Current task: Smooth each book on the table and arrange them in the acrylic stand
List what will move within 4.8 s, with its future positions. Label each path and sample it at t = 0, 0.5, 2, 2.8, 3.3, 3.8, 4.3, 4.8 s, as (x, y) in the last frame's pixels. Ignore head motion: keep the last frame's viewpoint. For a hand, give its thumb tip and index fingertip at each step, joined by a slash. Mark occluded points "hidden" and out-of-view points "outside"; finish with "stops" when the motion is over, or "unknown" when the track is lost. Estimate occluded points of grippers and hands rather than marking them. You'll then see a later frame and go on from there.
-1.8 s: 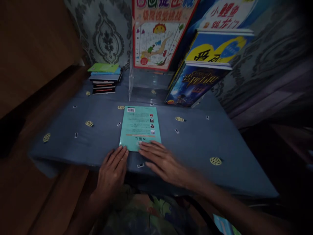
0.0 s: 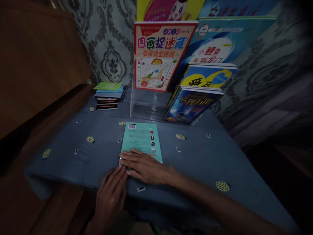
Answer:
teal and white Journey to the West book: (141, 146) (141, 146) (163, 170) (145, 147) stops
left hand: (121, 181)/(130, 173) (122, 181)/(131, 172) (128, 160)/(134, 152) (132, 122)/(132, 120) (130, 127)/(132, 126) (125, 127)/(129, 121) (128, 127)/(130, 124) (134, 131)/(133, 126)
right hand: (125, 173)/(117, 160) (143, 135)/(140, 127) (182, 178)/(165, 158) (161, 152)/(160, 149) (150, 145)/(146, 141) (127, 134)/(124, 125) (137, 135)/(137, 125) (158, 130)/(153, 124)

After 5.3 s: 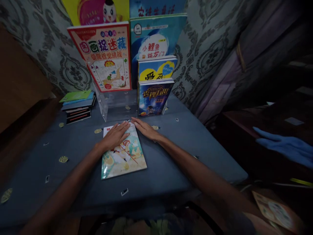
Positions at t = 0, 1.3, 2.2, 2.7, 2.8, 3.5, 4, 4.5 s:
left hand: (128, 134)/(131, 126) (138, 175)/(148, 166) (129, 187)/(133, 170) (109, 193)/(111, 174) (110, 192)/(111, 172) (123, 138)/(124, 133) (129, 150)/(131, 142) (145, 172)/(145, 158)
right hand: (134, 123)/(130, 118) (132, 132)/(128, 126) (136, 156)/(131, 142) (136, 157)/(130, 142) (137, 157)/(130, 143) (136, 158)/(130, 145) (136, 156)/(130, 144) (131, 131)/(128, 125)

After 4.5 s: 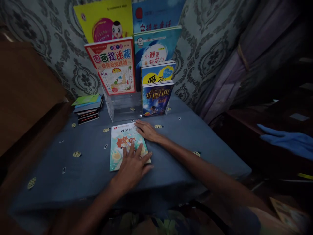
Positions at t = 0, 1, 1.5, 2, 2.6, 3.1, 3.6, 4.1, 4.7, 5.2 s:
right hand: (136, 129)/(133, 124) (147, 126)/(141, 124) (147, 125)/(142, 122) (147, 124)/(143, 122) (145, 128)/(140, 129) (137, 131)/(132, 129) (133, 139)/(130, 131) (137, 153)/(132, 137) (138, 161)/(134, 134) (137, 156)/(133, 133)

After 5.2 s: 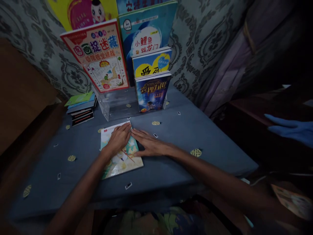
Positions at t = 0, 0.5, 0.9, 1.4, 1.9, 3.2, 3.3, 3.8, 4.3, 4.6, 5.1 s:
left hand: (129, 132)/(132, 126) (121, 134)/(121, 128) (108, 136)/(108, 131) (108, 137)/(108, 131) (107, 137)/(108, 131) (129, 131)/(130, 123) (131, 130)/(132, 122) (132, 129)/(132, 121) (135, 136)/(133, 125) (138, 144)/(137, 130) (143, 161)/(143, 142)
right hand: (133, 157)/(129, 133) (125, 139)/(126, 124) (125, 140)/(126, 124) (127, 147)/(127, 130) (131, 164)/(128, 140) (135, 170)/(130, 147) (135, 169)/(130, 147) (135, 168)/(131, 150) (135, 168)/(135, 138) stops

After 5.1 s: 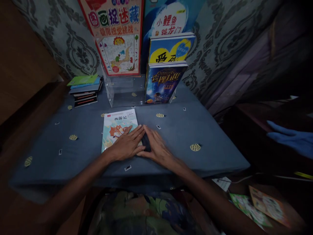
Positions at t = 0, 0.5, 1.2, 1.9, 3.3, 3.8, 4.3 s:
teal and white Journey to the West book: (122, 133) (122, 133) (122, 133) (122, 133) (121, 132) (126, 121) (127, 111)
left hand: (145, 148)/(147, 130) (143, 134)/(142, 120) (114, 120)/(111, 114) (111, 120)/(112, 114) (107, 117)/(112, 118) (105, 97)/(117, 99) unknown
right hand: (137, 152)/(142, 124) (137, 152)/(141, 124) (130, 145)/(129, 131) (122, 121)/(127, 111) (124, 139)/(130, 120) (136, 109)/(137, 104) (144, 101)/(139, 96)

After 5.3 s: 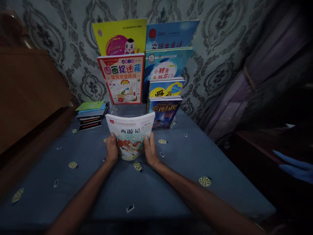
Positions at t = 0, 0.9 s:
left hand: (113, 131)/(122, 131) (124, 135)/(121, 133)
right hand: (146, 137)/(142, 133) (133, 142)/(143, 132)

